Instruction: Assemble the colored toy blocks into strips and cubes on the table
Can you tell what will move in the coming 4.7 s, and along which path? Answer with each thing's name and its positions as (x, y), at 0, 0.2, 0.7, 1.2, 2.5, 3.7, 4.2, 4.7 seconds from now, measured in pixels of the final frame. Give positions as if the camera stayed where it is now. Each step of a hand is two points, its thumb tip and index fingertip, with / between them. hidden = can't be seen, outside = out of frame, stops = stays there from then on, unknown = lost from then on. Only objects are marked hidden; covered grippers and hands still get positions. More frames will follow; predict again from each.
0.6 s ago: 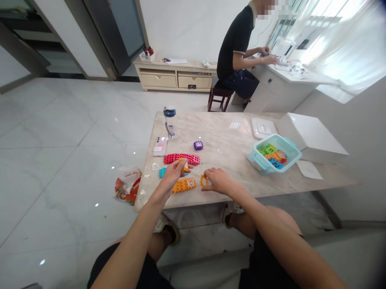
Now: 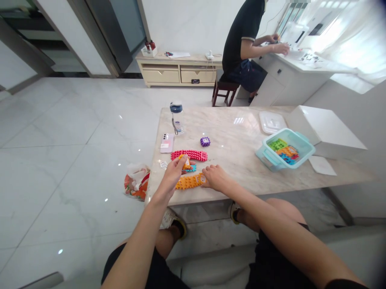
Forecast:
small stack of orange tiles: (187, 165) (187, 163) (201, 169) (207, 171) (214, 168) (218, 170) (213, 178) (212, 175)
orange tile with white window: hidden hidden hidden hidden (203, 169) (202, 166) (190, 158) (189, 159)
left hand: (189, 153)/(193, 161) (188, 154)/(192, 162) (204, 161)/(203, 166) (207, 164)/(207, 172) (211, 170)/(206, 172) (204, 167)/(198, 170) (193, 159)/(188, 162) (191, 160)/(187, 163)
right hand: (202, 186)/(205, 175) (200, 183)/(204, 173) (199, 181)/(198, 163) (200, 181)/(199, 166) (206, 175)/(203, 165) (213, 177)/(211, 167) (209, 185)/(208, 177) (208, 184)/(206, 176)

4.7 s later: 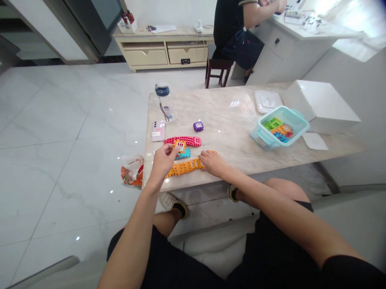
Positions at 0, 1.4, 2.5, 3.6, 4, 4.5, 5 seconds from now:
long orange block strip: (185, 167) (185, 167) (185, 167) (185, 167) (193, 164) stops
left hand: (182, 146)/(178, 150) (189, 143)/(191, 153) (194, 149)/(193, 153) (184, 146)/(184, 147) (195, 165)/(195, 157) (196, 170)/(196, 162) (196, 170)/(194, 163)
right hand: (203, 169)/(200, 162) (212, 166)/(210, 157) (218, 155)/(219, 151) (211, 169)/(206, 160) (208, 168)/(205, 159) stops

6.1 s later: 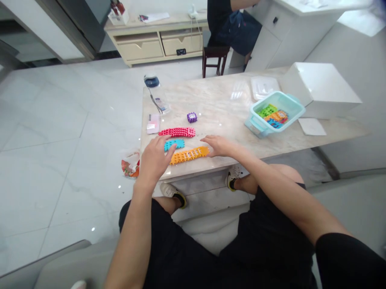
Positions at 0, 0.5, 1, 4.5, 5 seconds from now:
plain orange toothed tile: hidden hidden hidden (273, 114) (296, 100)
left hand: (174, 146)/(171, 138) (161, 241)/(149, 226) (210, 238)/(200, 216) unknown
right hand: (208, 153)/(200, 142) (255, 183)/(250, 177) (265, 199)/(257, 186) (279, 112)/(274, 111) (301, 99)/(302, 99)

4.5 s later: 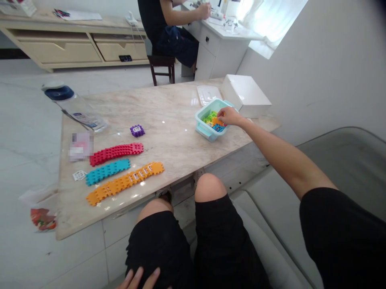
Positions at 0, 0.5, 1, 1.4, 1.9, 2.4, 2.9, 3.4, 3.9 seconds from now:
light teal plastic bin of blocks: (214, 120) (214, 120) (214, 120) (212, 118) (220, 113) outside outside outside outside
plain orange toothed tile: (217, 121) (229, 109) (232, 111) (211, 119) (221, 124) hidden outside hidden outside
orange toothed window tile: hidden hidden hidden hidden (230, 112) outside outside hidden outside
right hand: (221, 119)/(218, 118) (232, 108)/(233, 107) (233, 108)/(234, 108) (226, 111)/(224, 103) (323, 166)/(320, 151) unknown

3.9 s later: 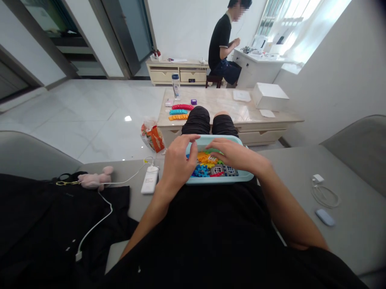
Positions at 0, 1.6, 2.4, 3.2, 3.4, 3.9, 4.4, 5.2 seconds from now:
light teal plastic bin of blocks: (216, 161) (208, 167) stops
plain orange toothed tile: (203, 158) (202, 154) (199, 157) (201, 158) (200, 157) (203, 162) (200, 160) (202, 168)
left hand: (195, 144)/(200, 139) (195, 156)/(196, 147) (200, 162)/(199, 157) (196, 161)/(199, 156) (196, 161)/(197, 153) (199, 166)/(204, 159) (197, 164)/(196, 157) (205, 176)/(206, 165)

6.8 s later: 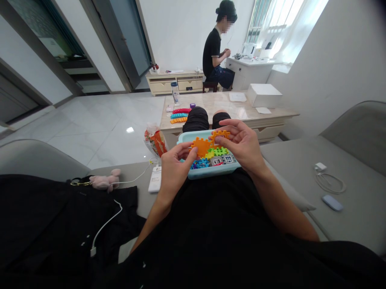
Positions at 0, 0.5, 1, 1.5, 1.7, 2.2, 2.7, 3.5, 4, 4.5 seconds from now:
plain orange toothed tile: (200, 148) (202, 149) (204, 155) (207, 161) (209, 163) (201, 151) (204, 150) (204, 159) (202, 157) (202, 157)
orange toothed window tile: (220, 136) (218, 141) (216, 150) (214, 154) (214, 156) (206, 150) (209, 152) (209, 160) (207, 157) (207, 158)
left hand: (199, 149)/(195, 144) (201, 150)/(197, 145) (204, 153)/(203, 148) (209, 159)/(209, 152) (211, 160)/(210, 155) (200, 151)/(196, 144) (206, 156)/(201, 146) (211, 169)/(209, 149) (211, 163)/(209, 153) (213, 167)/(210, 152)
right hand: (217, 140)/(219, 125) (211, 148)/(219, 135) (208, 157)/(208, 148) (206, 166)/(211, 154) (206, 168)/(209, 154) (197, 166)/(197, 130) (202, 163)/(196, 139) (202, 175)/(192, 149) (202, 172)/(192, 148) (201, 172)/(191, 152)

